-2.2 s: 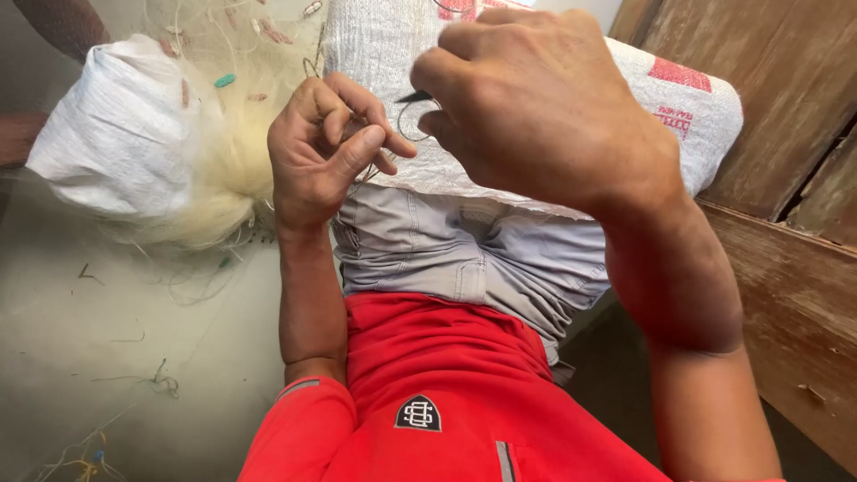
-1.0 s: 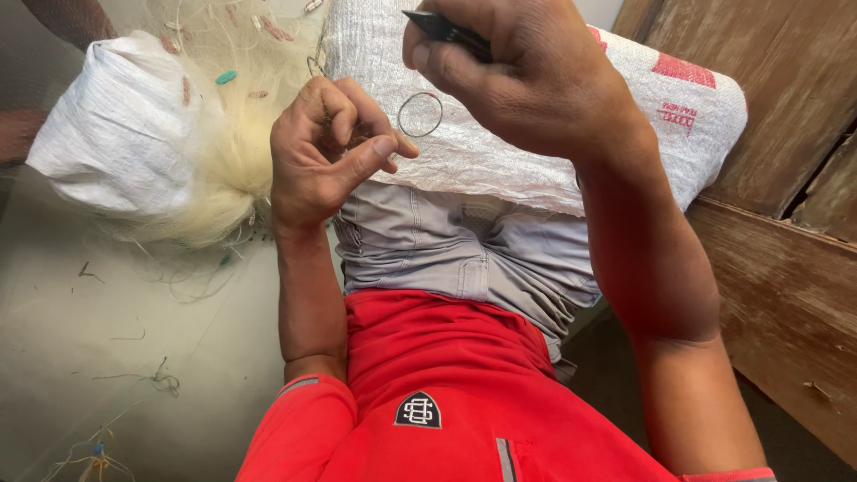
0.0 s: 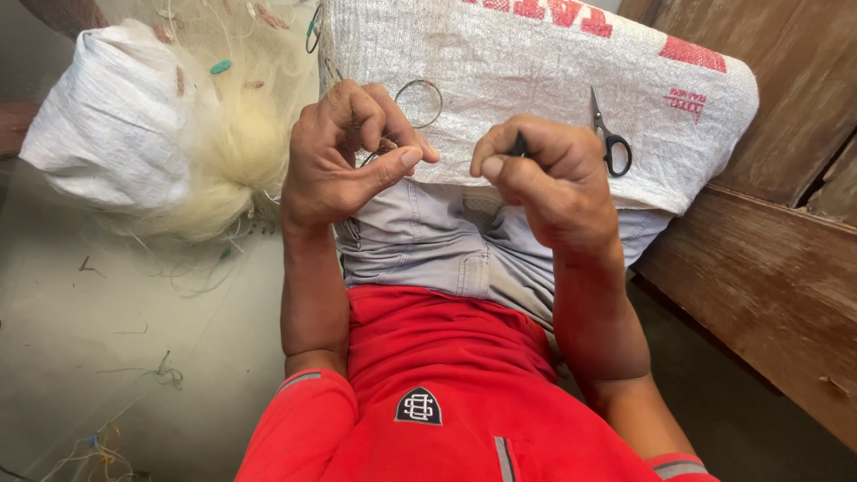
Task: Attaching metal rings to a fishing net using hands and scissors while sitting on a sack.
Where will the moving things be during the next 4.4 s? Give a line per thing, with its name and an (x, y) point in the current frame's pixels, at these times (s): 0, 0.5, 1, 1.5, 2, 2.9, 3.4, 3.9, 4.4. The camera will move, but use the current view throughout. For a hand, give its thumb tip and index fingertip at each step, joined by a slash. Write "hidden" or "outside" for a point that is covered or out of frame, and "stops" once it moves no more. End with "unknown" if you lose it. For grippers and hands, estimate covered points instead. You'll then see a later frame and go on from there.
black netting needle: (520, 146) (510, 160) (502, 21) (487, 20) (470, 167) (443, 106) (436, 94) (433, 91) (477, 177)
left hand: (421, 151)/(363, 152) (420, 153)/(358, 154) (416, 146)/(361, 148) (411, 151)/(356, 149) (395, 135)/(345, 140) (396, 138)/(323, 141) (394, 147)/(323, 144) (395, 146)/(323, 143) (401, 125)/(331, 128)
right hand: (490, 163)/(476, 172) (478, 177)/(475, 188) (465, 63)/(475, 84) (450, 66)/(461, 76) (438, 176)/(426, 182) (392, 109)/(394, 126) (399, 114)/(395, 126) (399, 112)/(395, 128) (437, 177)/(429, 188)

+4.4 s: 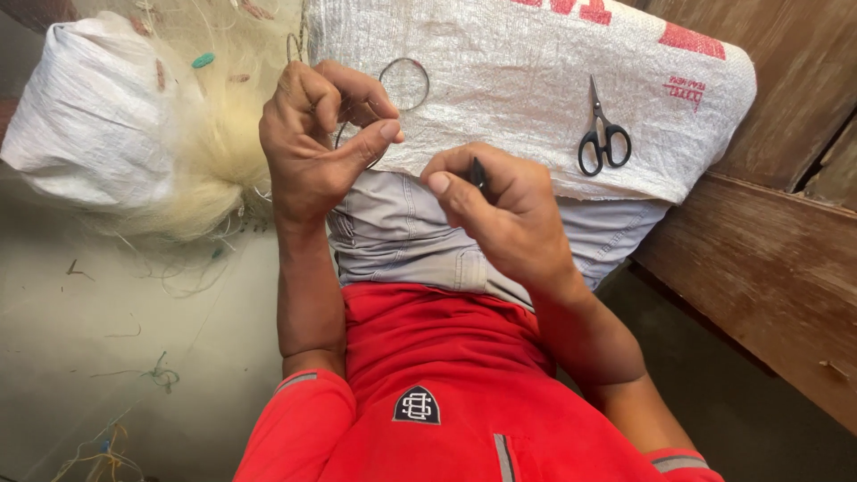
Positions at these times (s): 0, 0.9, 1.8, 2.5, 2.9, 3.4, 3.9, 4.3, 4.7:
black netting needle: (478, 175) (404, 193) (456, 150) (461, 193) (441, 127) (432, 142) (412, 141) (399, 199) (406, 173)
metal ring with green tie: hidden hidden (401, 126) (392, 145) (373, 129) (388, 146) (373, 149) (375, 143) (370, 141)
thin metal ring: hidden hidden (371, 123) (361, 146) (354, 143) (362, 154) (350, 153) (351, 169) (353, 159)
pale nylon fishing net: (220, 118) (220, 106) (235, 97) (230, 107) (213, 103) (229, 90) (216, 90) stops
left hand: (398, 123)/(325, 128) (361, 90)/(314, 104) (379, 70)/(360, 58) (403, 116)/(372, 104) (307, 57)/(328, 62) (351, 66)/(345, 68) (321, 62)/(341, 74) (339, 106)/(340, 110) (366, 97)/(372, 98)
right hand: (437, 177)/(428, 187) (385, 186)/(378, 138) (428, 154)/(415, 144) (438, 189)/(427, 195) (410, 136)/(395, 138) (402, 145)/(389, 139) (381, 139)/(369, 136) (370, 180)/(358, 151) (379, 166)/(363, 123)

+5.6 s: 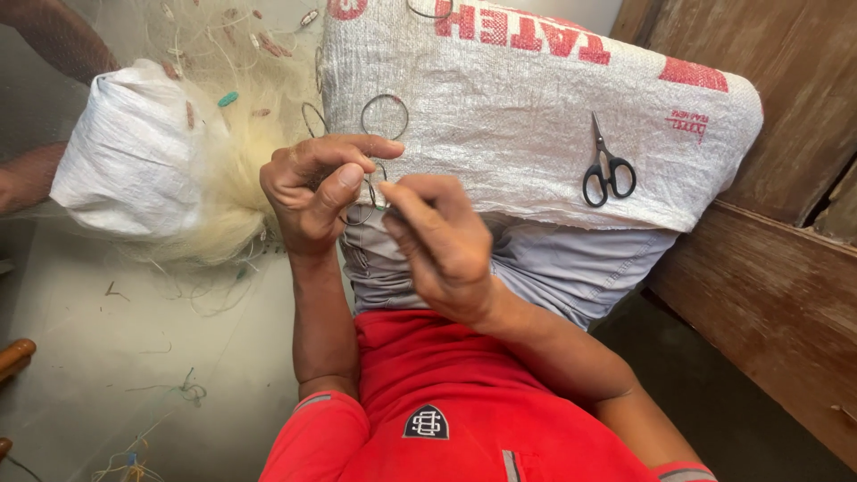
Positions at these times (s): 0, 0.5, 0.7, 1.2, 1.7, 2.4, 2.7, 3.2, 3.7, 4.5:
black netting needle: (408, 228) (400, 143) (396, 145) (412, 152) (416, 151) (400, 161) (376, 181) (445, 168) (411, 138) (409, 147)
metal ring with green tie: (379, 185) (366, 194) (362, 194) (360, 195) (366, 194) (371, 191) (367, 195) stops
thin metal ring: (366, 190) (358, 198) (353, 198) (352, 200) hidden hidden hidden (354, 198) stops
pale nylon fishing net: (237, 150) (211, 167) (204, 169) (201, 170) (211, 170) (218, 168) (213, 172) stops
left hand: (359, 170)/(367, 173) (347, 177)/(362, 180) (345, 172)/(361, 180) (349, 168)/(369, 175) (357, 155)/(381, 157) (366, 151)/(385, 153) (356, 147)/(376, 153) (343, 151)/(361, 161) stops
right hand: (392, 218)/(383, 186) (436, 133)/(404, 131) (428, 133)/(404, 140) (430, 139)/(399, 143) (432, 141)/(420, 141) (388, 172)/(367, 155) (358, 228)/(360, 245) (442, 173)/(443, 152) (414, 138)/(403, 136) (413, 143)/(410, 145)

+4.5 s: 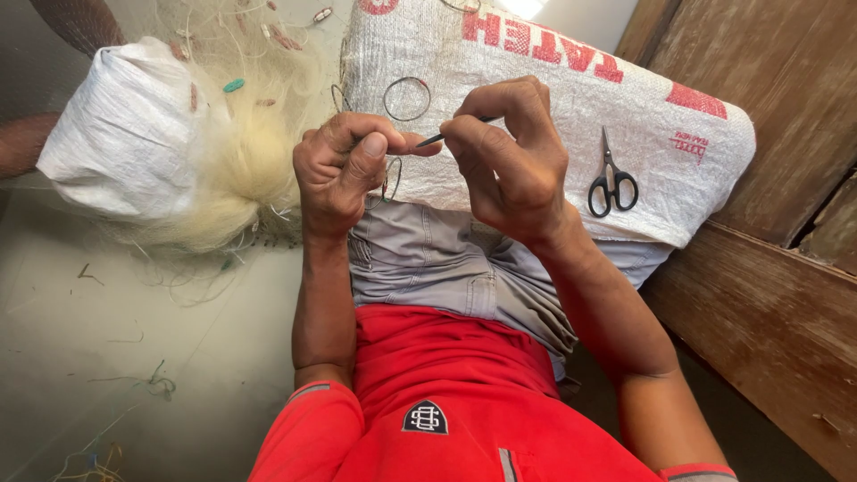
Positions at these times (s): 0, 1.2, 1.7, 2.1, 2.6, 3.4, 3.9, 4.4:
black netting needle: (450, 133) (468, 233) (459, 167) (472, 174) (509, 167) (552, 162) (560, 174) (435, 164)
left hand: (377, 136)/(396, 143) (370, 118)/(381, 137) (372, 139)/(365, 153) (406, 144)/(390, 105) (413, 140)/(401, 98) (416, 143)/(408, 123) (420, 145)/(415, 124) (352, 110)/(350, 106)
right hand: (455, 129)/(449, 132) (476, 239)/(478, 236) (437, 161)/(431, 153) (426, 167)/(419, 169) (460, 159)/(448, 159) (492, 160)/(474, 160) (499, 166)/(481, 167) (426, 100)/(386, 133)

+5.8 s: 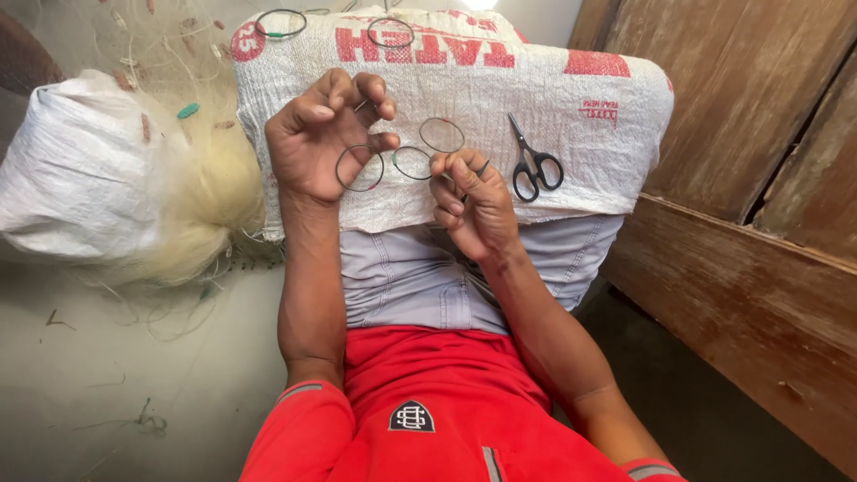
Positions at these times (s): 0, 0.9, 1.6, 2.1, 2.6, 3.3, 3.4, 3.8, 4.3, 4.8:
black netting needle: (474, 181) (480, 179) (453, 171) (435, 140) (409, 96) (408, 102) (405, 108) (402, 124) (358, 210) (312, 298)
metal ring with green tie: (414, 163) (432, 160) (402, 155) (411, 157) stops
thin metal ring: (359, 167) (366, 171) (340, 161) (350, 165) (352, 168) (354, 171) (353, 170) (352, 170) (348, 168) (361, 165)
pale nylon fishing net: (208, 163) (220, 153) (205, 153) (213, 157) (214, 163) (217, 166) (216, 166) (212, 165) (210, 162) (227, 159)
left hand: (329, 116)/(335, 110) (377, 106)/(411, 87) (337, 107)/(345, 115) (362, 115)/(364, 119) (364, 125)/(369, 125) (366, 127)/(368, 130) (365, 127)/(367, 130) (367, 131)/(369, 133) (350, 120)/(357, 127) (375, 131)/(371, 127)
right hand: (455, 164)/(450, 172) (462, 160)/(457, 166) (428, 153)/(422, 159) (481, 142)/(473, 116) (434, 78)/(421, 91) (424, 75)/(424, 98) (432, 82)/(425, 104) (419, 92)/(422, 118) (371, 116)/(379, 128) (320, 288)/(316, 288)

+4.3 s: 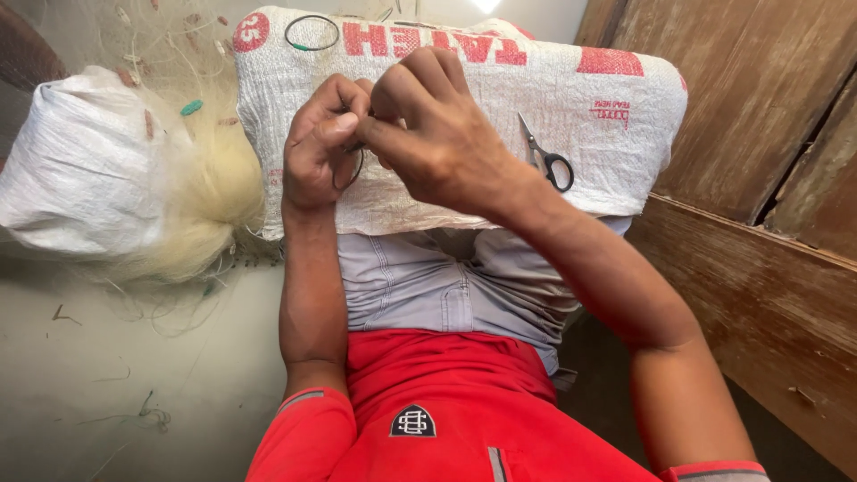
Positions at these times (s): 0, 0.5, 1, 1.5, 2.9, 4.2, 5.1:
black netting needle: (357, 209) (311, 299) (370, 210) (422, 131) (454, 175) (470, 166) (478, 202)
thin metal ring: (348, 166) (361, 164) stops
pale nylon fishing net: (208, 161) (225, 158) (215, 164) (226, 159) (229, 156) (237, 155) (241, 159)
left hand: (350, 117)/(357, 124) (375, 129)/(371, 124) (390, 127)/(365, 126) (398, 128)/(376, 125) (400, 144)/(387, 140) (397, 132)/(387, 131) (398, 130)/(380, 110)
right hand: (370, 114)/(379, 126) (319, 288)/(315, 288) (430, 183)/(418, 169) (430, 133)/(424, 123) (425, 166)/(419, 171) (441, 159)/(434, 160) (480, 206)/(457, 185)

